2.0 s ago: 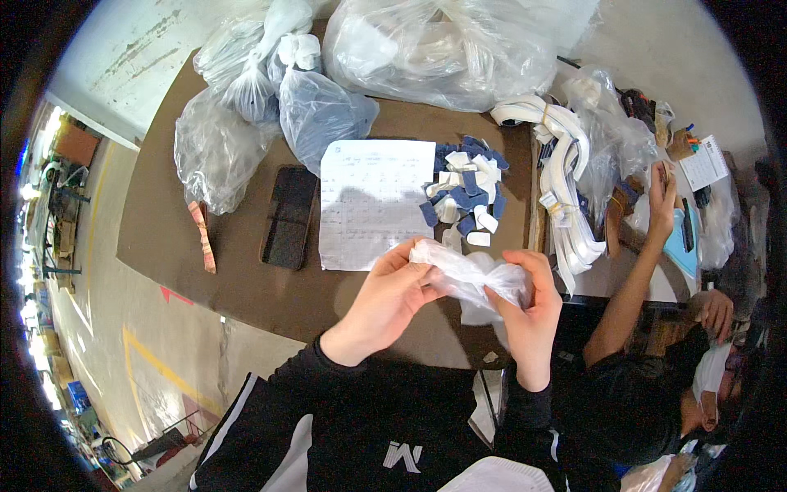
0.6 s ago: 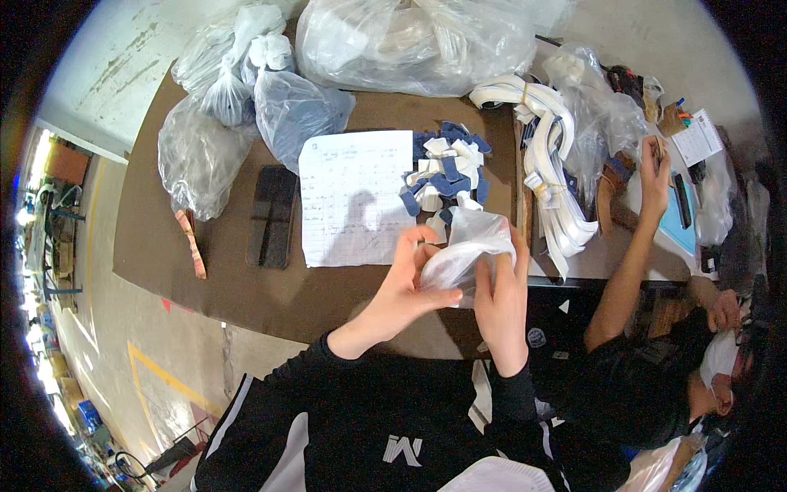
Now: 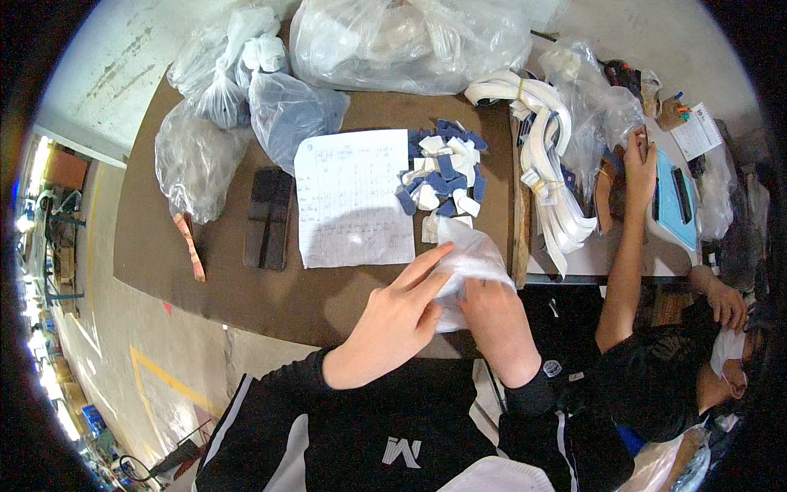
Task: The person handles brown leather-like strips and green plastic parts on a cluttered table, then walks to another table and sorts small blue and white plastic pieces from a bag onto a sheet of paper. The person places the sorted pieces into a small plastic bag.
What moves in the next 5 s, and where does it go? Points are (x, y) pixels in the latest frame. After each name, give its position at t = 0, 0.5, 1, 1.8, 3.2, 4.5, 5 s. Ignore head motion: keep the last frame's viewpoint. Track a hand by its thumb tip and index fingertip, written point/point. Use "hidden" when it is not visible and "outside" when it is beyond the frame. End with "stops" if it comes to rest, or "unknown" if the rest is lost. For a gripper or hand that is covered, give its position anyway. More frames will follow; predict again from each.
small clear plastic bag: (469, 268) (438, 305) (442, 279) (423, 296) stops
handful of blue and white pieces: hidden hidden (469, 202) (431, 223) hidden hidden (478, 304)
left hand: (428, 306)/(447, 273) (408, 291)/(425, 266) (418, 251)/(435, 220) (412, 221)/(413, 218) (440, 303)/(448, 284) (436, 295)/(447, 271) (448, 318)/(459, 303)
right hand: (459, 295)/(452, 276) (444, 246)/(438, 223) (480, 207)/(477, 194) (447, 221)/(449, 215) (473, 298)/(490, 288) (468, 282)/(483, 266) (363, 204)/(343, 205)

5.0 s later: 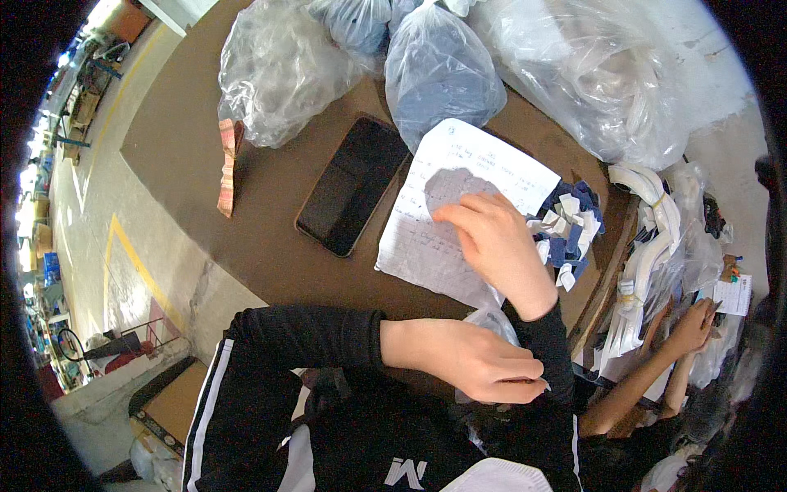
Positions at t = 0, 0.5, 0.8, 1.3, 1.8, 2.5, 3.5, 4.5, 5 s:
small clear plastic bag: (489, 335) (489, 335) (489, 335) (489, 335) (489, 335) (506, 343) (510, 333) stops
handful of blue and white pieces: (546, 387) (547, 378) (545, 299) (547, 274) (521, 282) (505, 329) (512, 331) stops
handful of blue and white pieces: hidden hidden hidden hidden hidden hidden (595, 230) (533, 229) (530, 235)
left hand: (512, 388)/(531, 380) (514, 384)/(532, 374) (534, 304)/(549, 286) (525, 273)/(536, 263) (527, 270)/(536, 268) (493, 318)/(529, 301) (508, 275)/(523, 252) (509, 218)/(526, 207) (509, 207)/(531, 209)
right hand: (472, 222)/(449, 212) (491, 235)/(473, 230) (535, 220)/(518, 202) (565, 281)/(556, 267) (527, 298)/(533, 280) (508, 346)/(513, 337) (589, 241)/(588, 227) (559, 228)/(552, 217) (560, 232)/(550, 221)

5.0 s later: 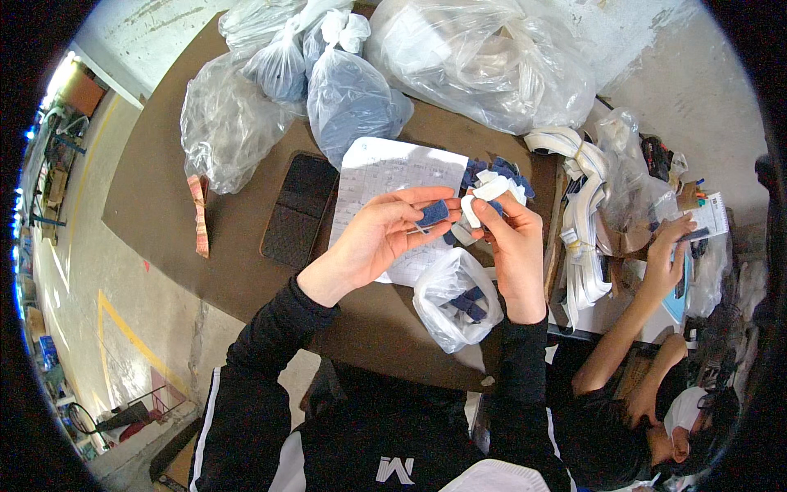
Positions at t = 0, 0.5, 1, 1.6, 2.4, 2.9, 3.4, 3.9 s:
handful of blue and white pieces: (450, 213) (451, 225) (420, 231) (405, 220) (424, 242) (405, 223) (411, 217) (436, 212)
left hand: (422, 194)/(448, 192) (438, 216)/(438, 215) (412, 190)/(443, 212) (415, 185)/(431, 205) (433, 207)/(447, 228) (423, 199)/(430, 201) (444, 218)/(451, 217) (439, 213)/(440, 222)
right hand: (476, 202)/(466, 197) (464, 207)/(450, 209) (442, 244)/(441, 228) (497, 276)/(509, 247) (488, 253)/(502, 242) (470, 237)/(482, 218) (482, 228)/(482, 213) (474, 230)/(472, 208)

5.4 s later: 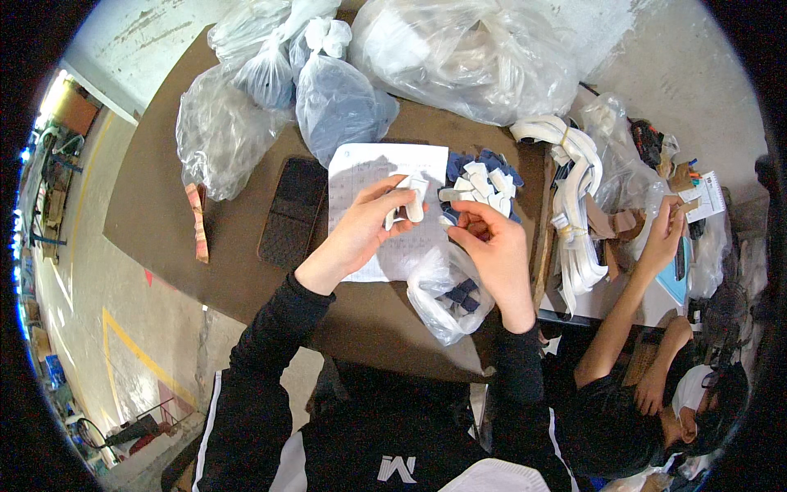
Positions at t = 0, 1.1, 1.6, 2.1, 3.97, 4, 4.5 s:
handful of blue and white pieces: (407, 200) (459, 283) (445, 284) (445, 284) hidden hidden hidden
handful of blue and white pieces: hidden (486, 203) (510, 195) (441, 200) (440, 245) (443, 245) (433, 235)
left hand: (413, 193)/(425, 184) (440, 304)/(471, 279) (441, 209)/(448, 192) (429, 190)/(445, 186) (439, 256)/(451, 234) (439, 254)/(452, 231) (440, 248)/(451, 240)
right hand: (450, 237)/(453, 214) (487, 223)/(491, 196) (508, 196)/(510, 181) (460, 204)/(454, 185) (459, 250)/(459, 243) (465, 246)/(466, 240) (463, 247)/(463, 228)

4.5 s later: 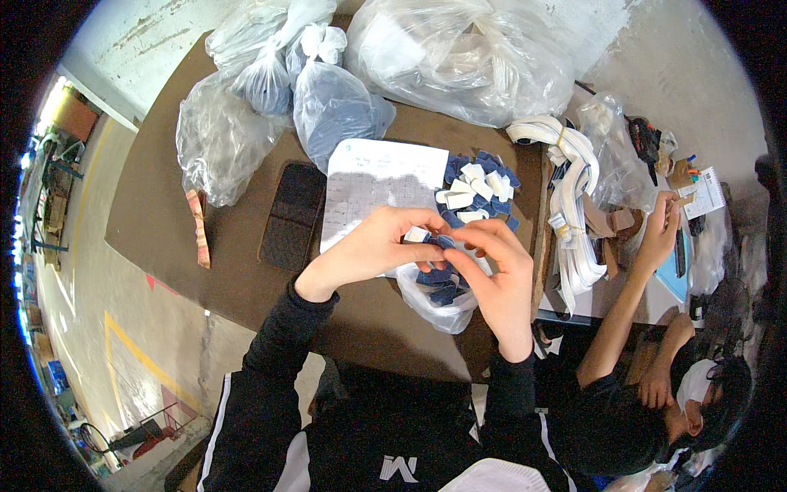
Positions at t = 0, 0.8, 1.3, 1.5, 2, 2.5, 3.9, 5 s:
handful of blue and white pieces: (432, 240) (442, 237) (446, 249) (410, 223) (441, 264) (448, 277) hidden hidden
handful of blue and white pieces: hidden hidden hidden hidden (470, 223) (478, 225) (450, 233) (445, 279)
left hand: (439, 253)/(450, 245) (430, 239)/(454, 198) (433, 248)/(449, 185) (424, 236)/(443, 177) (439, 279)/(454, 252) (440, 267)/(455, 248) (441, 241)/(447, 216) (424, 264)/(441, 240)
right hand: (461, 252)/(461, 233) (475, 248)/(479, 239) (460, 265)/(465, 255) (487, 262)/(491, 243) (495, 258)/(494, 248) (474, 229)/(486, 222) (454, 250)/(457, 224) (471, 259)/(471, 242)

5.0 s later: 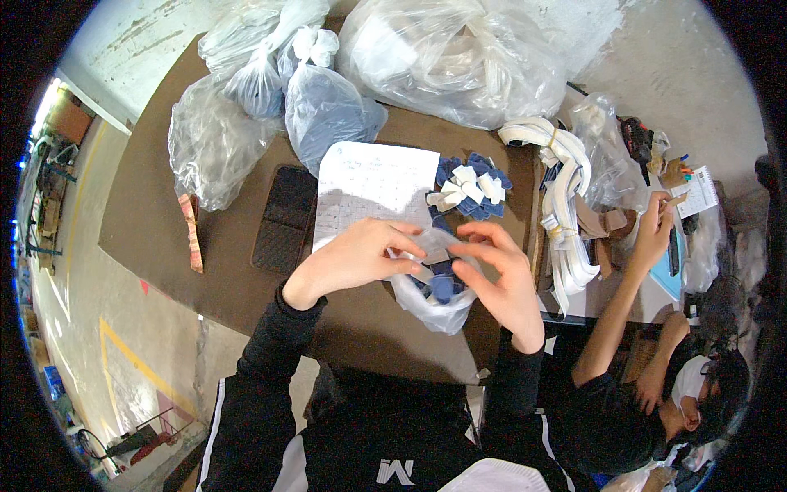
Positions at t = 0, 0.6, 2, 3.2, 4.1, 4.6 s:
handful of blue and white pieces: (473, 204) (482, 188) (429, 208) (434, 244) (413, 235) (436, 268)
left hand: (416, 265)/(432, 240) (418, 224)/(428, 206) (425, 214)/(440, 191) (433, 254)/(452, 200) (426, 258)/(426, 167) (411, 268)/(430, 250)
right hand: (462, 259)/(462, 242) (477, 198)/(479, 185) (443, 233)/(446, 214) (455, 246)/(458, 237) (450, 264)/(453, 245) (467, 280)/(465, 259)

